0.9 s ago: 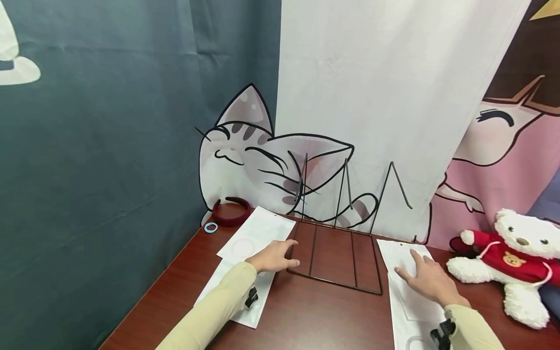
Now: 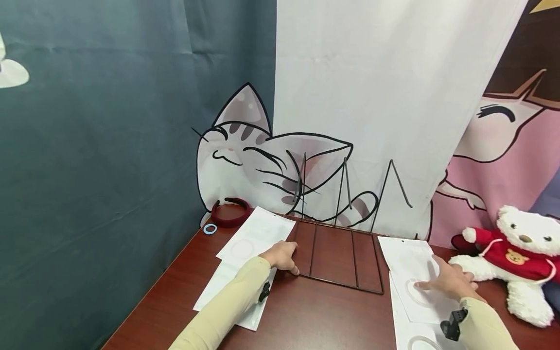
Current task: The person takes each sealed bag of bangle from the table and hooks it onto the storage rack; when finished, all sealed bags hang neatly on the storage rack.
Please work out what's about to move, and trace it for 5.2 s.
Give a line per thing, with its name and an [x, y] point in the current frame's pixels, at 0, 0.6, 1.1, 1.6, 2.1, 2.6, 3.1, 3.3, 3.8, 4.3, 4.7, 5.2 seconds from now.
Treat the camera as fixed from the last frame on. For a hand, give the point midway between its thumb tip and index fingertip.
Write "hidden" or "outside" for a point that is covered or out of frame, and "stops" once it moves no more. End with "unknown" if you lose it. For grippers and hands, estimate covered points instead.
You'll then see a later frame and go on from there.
white sealed bag with bangle: [418, 280] [420, 281] [428, 285] [422, 279] [421, 265] [414, 256] [410, 247] [406, 242] [395, 227] [396, 213] [394, 208] [386, 199]

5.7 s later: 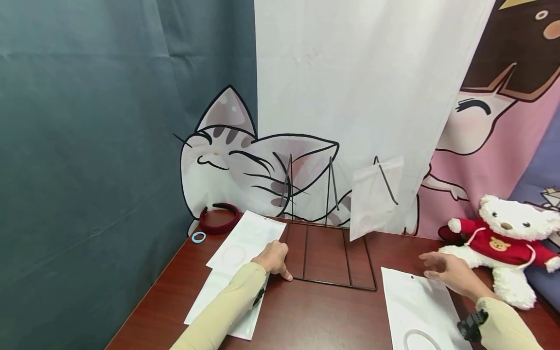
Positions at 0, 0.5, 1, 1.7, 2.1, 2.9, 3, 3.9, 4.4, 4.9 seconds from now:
white sealed bag with bangle: [420, 316] [420, 316] [420, 317] [419, 308] [407, 299] [372, 270] [366, 268] [339, 249] [335, 226] [331, 209]
right hand: [423, 267] [433, 285] [432, 284] [424, 269] [406, 253] [378, 238] [372, 236] [346, 214] [343, 196] [340, 181]

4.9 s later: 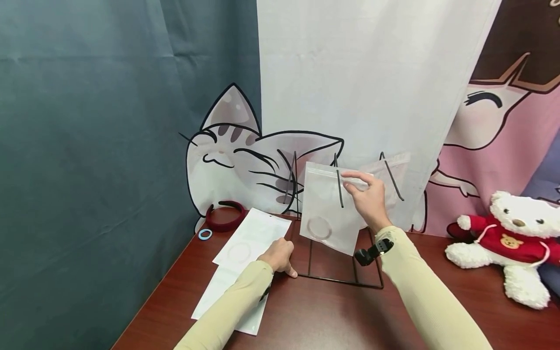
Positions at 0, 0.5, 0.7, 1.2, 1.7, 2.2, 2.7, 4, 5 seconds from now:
white sealed bag with bangle: [252, 240] [252, 240] [252, 240] [252, 240] [252, 240] [252, 240] [252, 240] [255, 240] [260, 248]
left hand: [291, 270] [291, 271] [291, 271] [292, 269] [292, 270] [291, 270] [292, 270] [246, 243] [256, 249]
right hand: [344, 179] [349, 186] [352, 204] [360, 240] [351, 261] [349, 264] [350, 265] stops

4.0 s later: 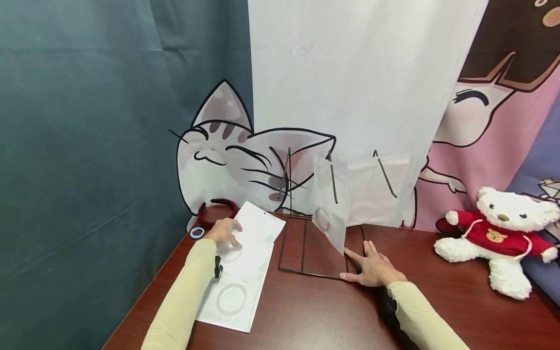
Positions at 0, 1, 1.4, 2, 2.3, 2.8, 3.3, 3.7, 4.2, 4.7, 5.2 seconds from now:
white sealed bag with bangle: [248, 238] [253, 246] [278, 255] [268, 242] [269, 238] [274, 222] [282, 202] [282, 197] [283, 189] stops
left hand: [239, 241] [249, 247] [265, 261] [256, 248] [257, 243] [265, 225] [276, 207] [276, 199] [273, 203] [246, 224] [230, 245]

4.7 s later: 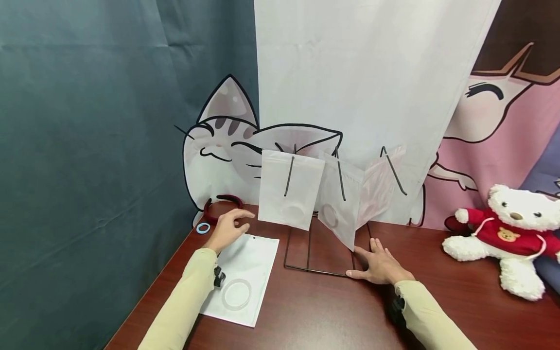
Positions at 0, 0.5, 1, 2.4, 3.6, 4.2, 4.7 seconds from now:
white sealed bag with bangle: [241, 277] [241, 277] [240, 277] [245, 268] [276, 238] stops
left hand: [251, 221] [235, 241] [240, 244] [247, 227] [263, 205] [263, 201] [266, 198]

